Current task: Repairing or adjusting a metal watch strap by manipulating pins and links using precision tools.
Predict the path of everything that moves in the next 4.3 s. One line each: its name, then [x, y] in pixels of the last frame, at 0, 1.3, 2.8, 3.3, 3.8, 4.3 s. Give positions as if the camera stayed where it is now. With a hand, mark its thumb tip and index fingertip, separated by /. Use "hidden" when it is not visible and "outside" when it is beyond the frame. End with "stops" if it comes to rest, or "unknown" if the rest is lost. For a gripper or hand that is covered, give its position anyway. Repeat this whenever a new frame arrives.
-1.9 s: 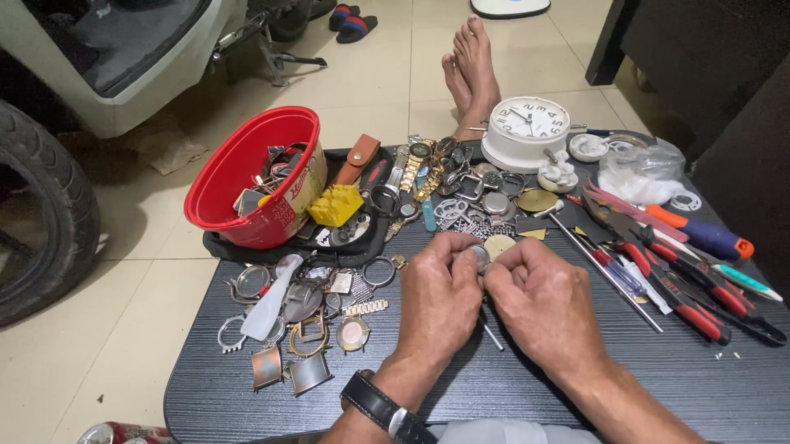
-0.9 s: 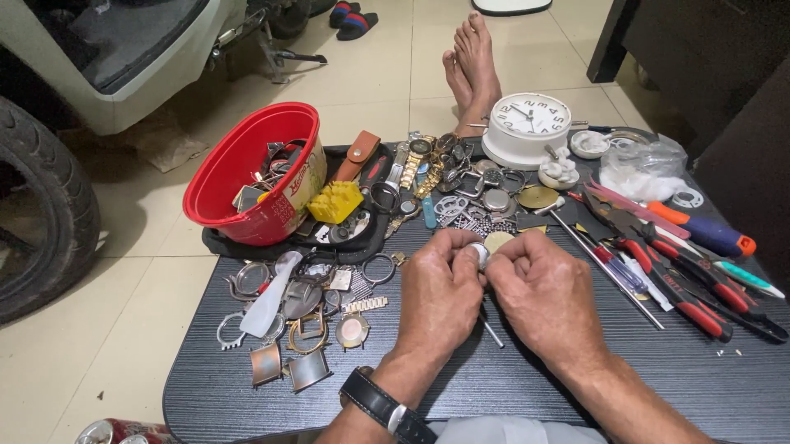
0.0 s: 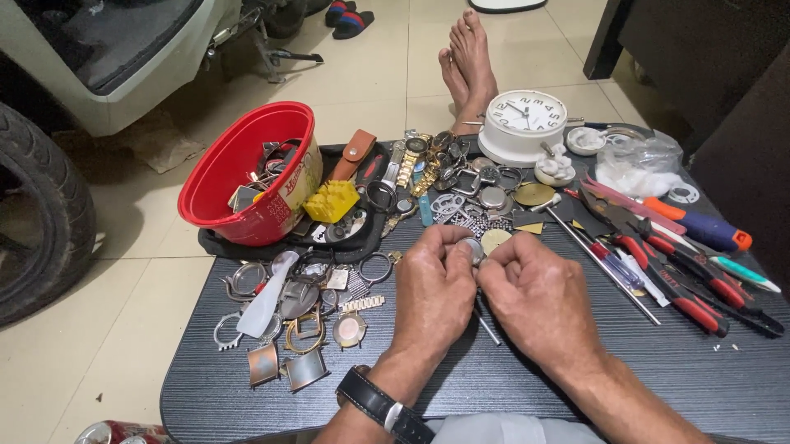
left hand: [465, 251]/[471, 235] [471, 253]/[476, 239] [471, 255]/[492, 241] [473, 255]/[493, 237] [470, 255]/[489, 239] [471, 258]/[484, 245]

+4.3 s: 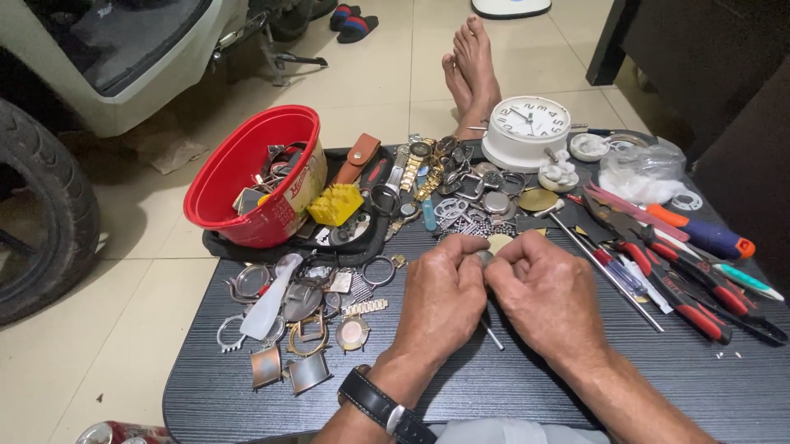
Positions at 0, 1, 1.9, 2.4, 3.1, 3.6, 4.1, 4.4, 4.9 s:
left hand: [474, 262]/[487, 249] [465, 267]/[486, 246] [469, 263]/[488, 240] [469, 265]/[480, 238] [470, 256]/[477, 238] [470, 249]/[478, 228] [470, 253]/[472, 245] stops

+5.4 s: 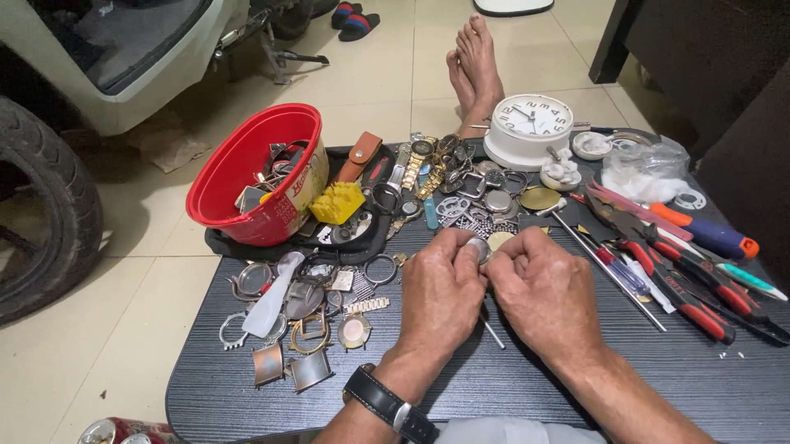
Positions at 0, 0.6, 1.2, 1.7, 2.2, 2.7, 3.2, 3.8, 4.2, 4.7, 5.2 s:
right hand: [498, 261]/[499, 271] [494, 265]/[500, 277] [499, 261]/[498, 268] [501, 268]/[498, 276] [500, 276]/[502, 288] [500, 265]/[504, 273] stops

